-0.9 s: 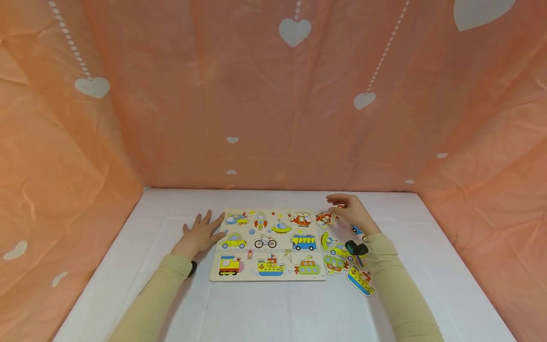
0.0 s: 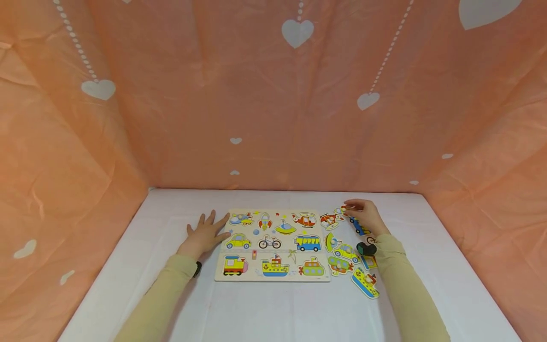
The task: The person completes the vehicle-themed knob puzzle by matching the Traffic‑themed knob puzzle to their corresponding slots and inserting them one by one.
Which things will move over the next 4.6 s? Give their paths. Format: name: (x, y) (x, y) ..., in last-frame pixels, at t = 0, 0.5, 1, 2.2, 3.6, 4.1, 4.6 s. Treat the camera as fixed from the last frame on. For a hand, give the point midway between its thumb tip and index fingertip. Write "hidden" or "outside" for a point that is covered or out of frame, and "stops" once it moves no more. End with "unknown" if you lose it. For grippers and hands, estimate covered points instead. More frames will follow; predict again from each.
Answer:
rocket puzzle piece: (344, 211) (343, 211) (343, 212) (341, 210) (342, 210) (331, 212) (315, 214)
right hand: (342, 207) (342, 209) (341, 210) (340, 208) (340, 207) (330, 210) (312, 212)

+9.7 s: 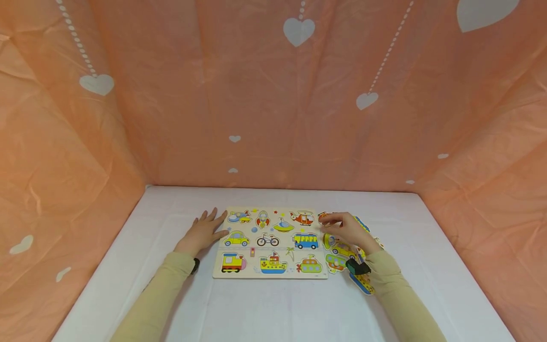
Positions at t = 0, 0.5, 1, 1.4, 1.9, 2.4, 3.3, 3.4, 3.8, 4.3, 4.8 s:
yellow flying saucer puzzle piece: (328, 240) (328, 240) (328, 240) (328, 239) (328, 238) (326, 237) (325, 235) (325, 233) (326, 228) (320, 226) (307, 225)
right hand: (318, 227) (325, 236) (326, 241) (327, 241) (327, 240) (325, 237) (324, 235) (325, 233) (325, 227) (318, 224) (306, 222)

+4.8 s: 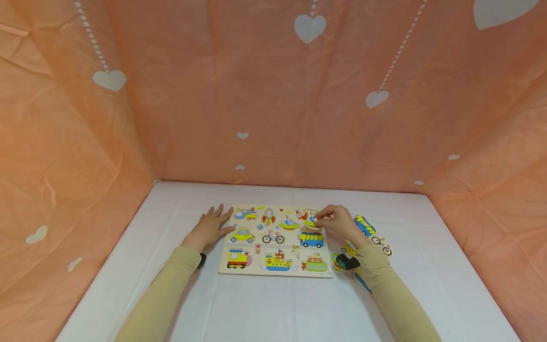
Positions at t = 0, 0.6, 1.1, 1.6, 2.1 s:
yellow flying saucer puzzle piece: (313, 224) (294, 223) (290, 224) stops
right hand: (311, 221) (293, 221) (287, 222) stops

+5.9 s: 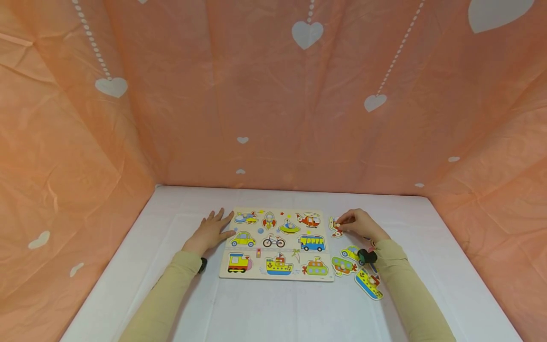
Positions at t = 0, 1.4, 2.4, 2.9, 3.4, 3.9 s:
red helicopter puzzle piece: (337, 226) (338, 227) (324, 223) (316, 221) (310, 220) (308, 221)
right hand: (334, 227) (337, 225) (322, 221) (315, 220) (309, 220) (305, 220)

